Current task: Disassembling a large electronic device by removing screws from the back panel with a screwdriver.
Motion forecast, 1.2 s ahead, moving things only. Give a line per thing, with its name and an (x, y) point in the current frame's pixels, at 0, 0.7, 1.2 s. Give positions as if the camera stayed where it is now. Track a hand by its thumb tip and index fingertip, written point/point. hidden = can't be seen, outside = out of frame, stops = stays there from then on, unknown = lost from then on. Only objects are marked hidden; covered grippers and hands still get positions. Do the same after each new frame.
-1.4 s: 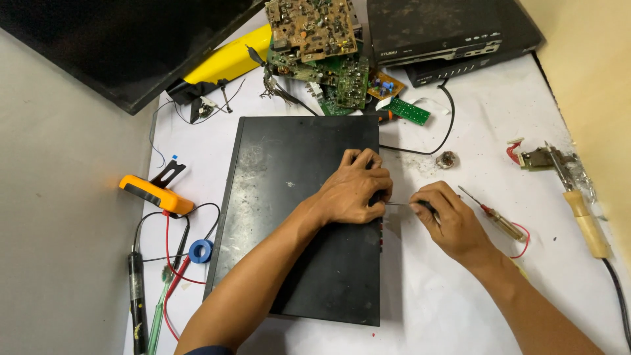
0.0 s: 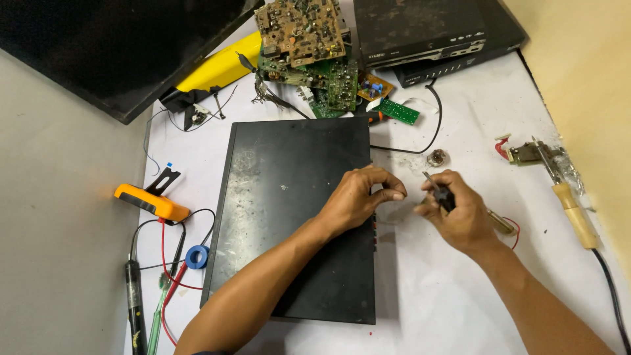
black-handled screwdriver: (440, 191) (442, 199) (439, 172)
left hand: (404, 196)/(402, 192) (398, 183)/(400, 183) (374, 160)/(360, 128)
right hand: (412, 206)/(423, 187) (431, 204)/(427, 188) (422, 175)/(426, 168)

